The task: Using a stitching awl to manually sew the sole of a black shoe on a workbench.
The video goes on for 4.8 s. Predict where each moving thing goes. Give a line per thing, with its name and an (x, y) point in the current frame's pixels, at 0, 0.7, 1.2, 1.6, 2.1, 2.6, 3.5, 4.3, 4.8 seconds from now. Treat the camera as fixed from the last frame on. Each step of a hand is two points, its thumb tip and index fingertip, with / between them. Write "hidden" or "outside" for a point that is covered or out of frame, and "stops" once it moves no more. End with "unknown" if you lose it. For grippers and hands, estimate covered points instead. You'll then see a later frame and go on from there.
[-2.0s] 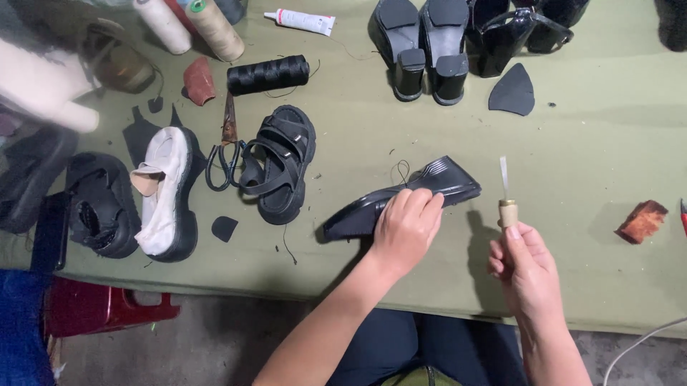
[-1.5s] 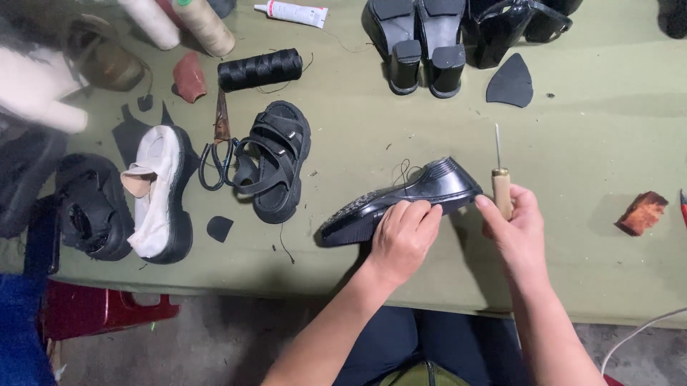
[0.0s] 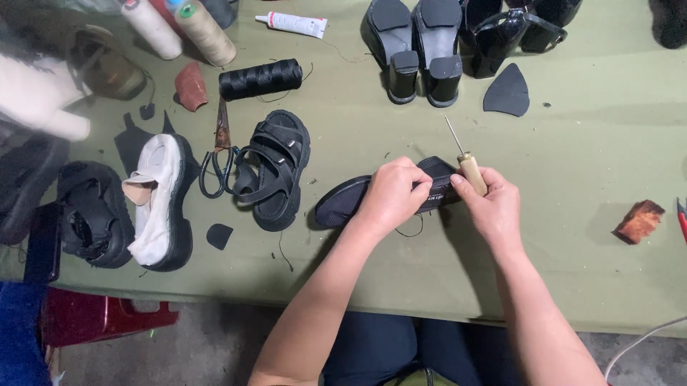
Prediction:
wooden-handled stitching awl: (468, 164) (467, 162) (467, 162) (467, 163) (467, 163) (468, 163) (477, 186) (475, 181) (486, 201)
left hand: (427, 186)/(428, 185) (421, 180)/(423, 183) (418, 179)/(421, 181) (415, 180)/(419, 184) (413, 181)/(414, 192) (412, 184)/(412, 191) (423, 216)/(429, 215) (430, 206)/(436, 198) (422, 191)/(427, 186)
right hand: (452, 178)/(460, 172) (449, 178)/(458, 175) (448, 178)/(457, 175) (450, 178)/(459, 175) (451, 178)/(461, 175) (449, 179)/(458, 174) (458, 200)/(468, 191) (458, 195)/(468, 186) (478, 213)/(469, 207)

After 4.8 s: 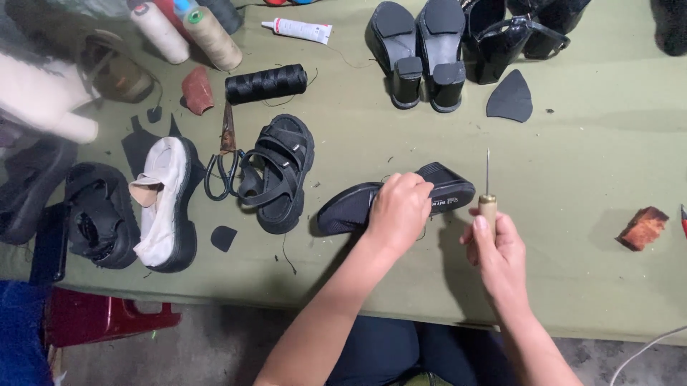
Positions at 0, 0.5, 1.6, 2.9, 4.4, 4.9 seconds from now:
wooden-handled stitching awl: (487, 206) (460, 244) (455, 236) (451, 239) (454, 237) (443, 242)
left hand: (424, 196)/(429, 190) (421, 199)/(415, 201) (414, 182)/(424, 185) (417, 191)/(421, 201) (407, 207)/(416, 209) (403, 201)/(418, 207)
right hand: (480, 218)/(470, 212) (459, 259)/(446, 257) (456, 251)/(456, 225) (449, 255)/(453, 231) (455, 251)/(461, 231) (442, 258)/(438, 235)

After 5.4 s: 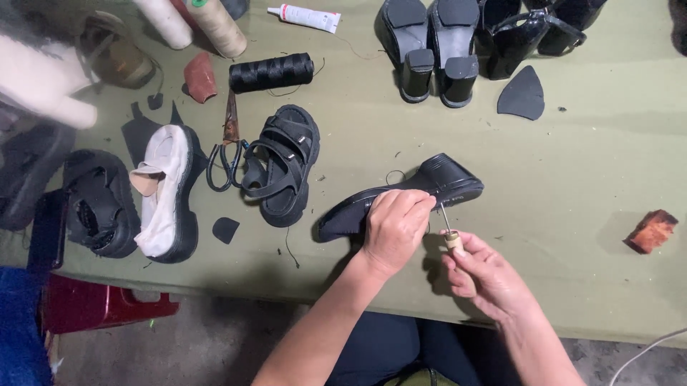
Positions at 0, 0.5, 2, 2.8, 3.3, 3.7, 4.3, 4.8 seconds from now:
wooden-handled stitching awl: (453, 239) (454, 237) (451, 223) (448, 225) (443, 213) (443, 215) (442, 225) (444, 227)
left hand: (416, 198)/(432, 203) (429, 200)/(431, 202) (424, 193)/(427, 196) (424, 192)/(427, 194) (424, 195)/(425, 199) (424, 193)/(425, 197) (419, 190)/(427, 176) (406, 167)/(417, 171)
right hand: (454, 251)/(443, 236) (454, 248)/(449, 229) (450, 235)/(457, 214) (450, 228)/(442, 222) (443, 213)/(436, 213) (436, 230)/(445, 211) (439, 234)/(437, 221) (441, 235)/(438, 222)

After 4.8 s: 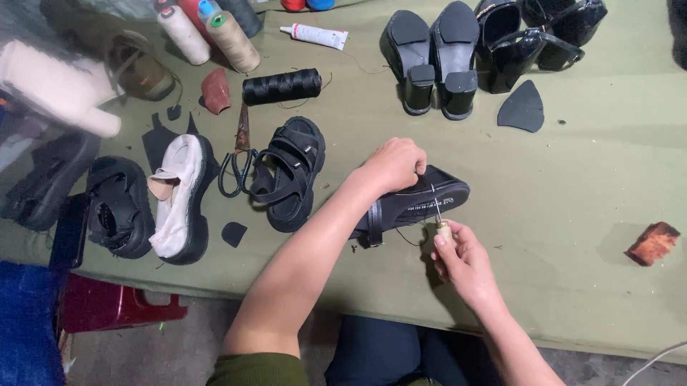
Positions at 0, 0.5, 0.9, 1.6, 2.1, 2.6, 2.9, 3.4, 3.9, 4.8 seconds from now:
left hand: (407, 171)/(417, 175) (420, 172)/(421, 178) (421, 181)/(422, 190) (410, 200)/(412, 201) (412, 202)/(413, 199) (409, 192)/(409, 191) (409, 192)/(411, 192) (416, 193)/(416, 187) (413, 191)/(409, 182) (431, 191)/(434, 188)

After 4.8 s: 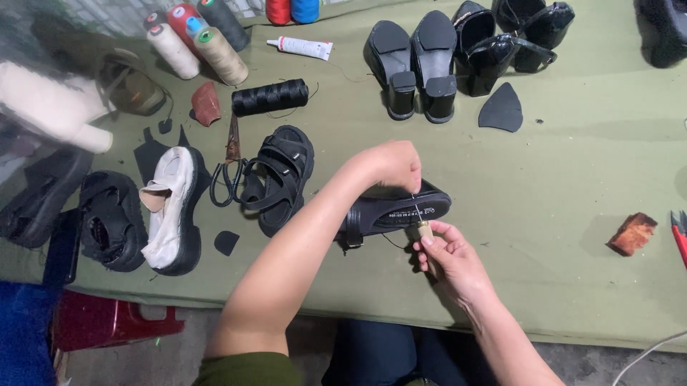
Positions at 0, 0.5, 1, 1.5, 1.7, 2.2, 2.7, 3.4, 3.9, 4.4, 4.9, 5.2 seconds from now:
wooden-handled stitching awl: (424, 231) (424, 231) (425, 231) (424, 231) (424, 231) (424, 231) (425, 231) (423, 237) (423, 242) (426, 247) stops
left hand: (415, 191)/(418, 188) (400, 190)/(401, 186) (420, 180)/(420, 177) (398, 191)/(401, 203) (398, 195)/(401, 201) (404, 207)/(407, 194) (400, 199)/(406, 202) (404, 202)/(401, 207) (405, 205)/(402, 206) (404, 203)/(400, 209) (405, 201)/(404, 202) (407, 202)/(404, 202)
right hand: (425, 239)/(426, 226) (423, 239)/(426, 225) (424, 240)/(426, 226) (423, 238)/(424, 226) (424, 238)/(424, 226) (423, 237)/(423, 227) (426, 237)/(426, 227) (428, 241)/(421, 240) (431, 246)/(408, 244) (431, 248)/(421, 247) (433, 248)/(428, 256) (436, 252)/(418, 247)

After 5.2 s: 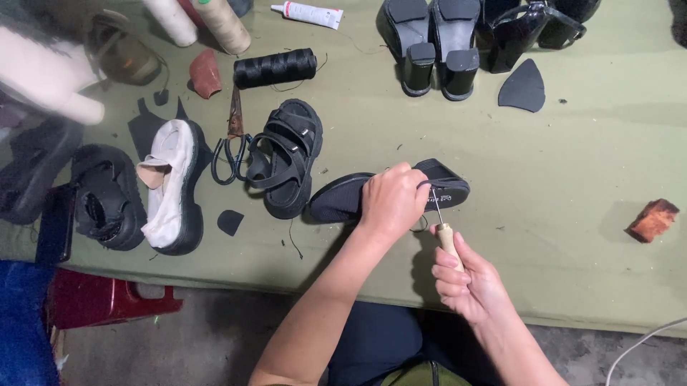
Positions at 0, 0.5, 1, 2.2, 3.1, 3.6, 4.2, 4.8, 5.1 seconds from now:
wooden-handled stitching awl: (444, 234) (447, 241) (445, 239) (451, 223) (456, 231) (465, 229) (458, 226) stops
left hand: (425, 185)/(422, 185) (422, 182)/(418, 183) (419, 184)/(420, 181) (414, 168)/(417, 166) (414, 169)/(416, 166) (413, 171)/(416, 166) (408, 163)/(409, 168) (407, 160)/(408, 162) (403, 158)/(404, 158)
right hand: (455, 237)/(436, 232) (446, 252)/(451, 235) (452, 249)/(444, 232) (454, 238)/(455, 217) (458, 251)/(475, 224) (464, 248)/(472, 225) (459, 244)/(464, 221) stops

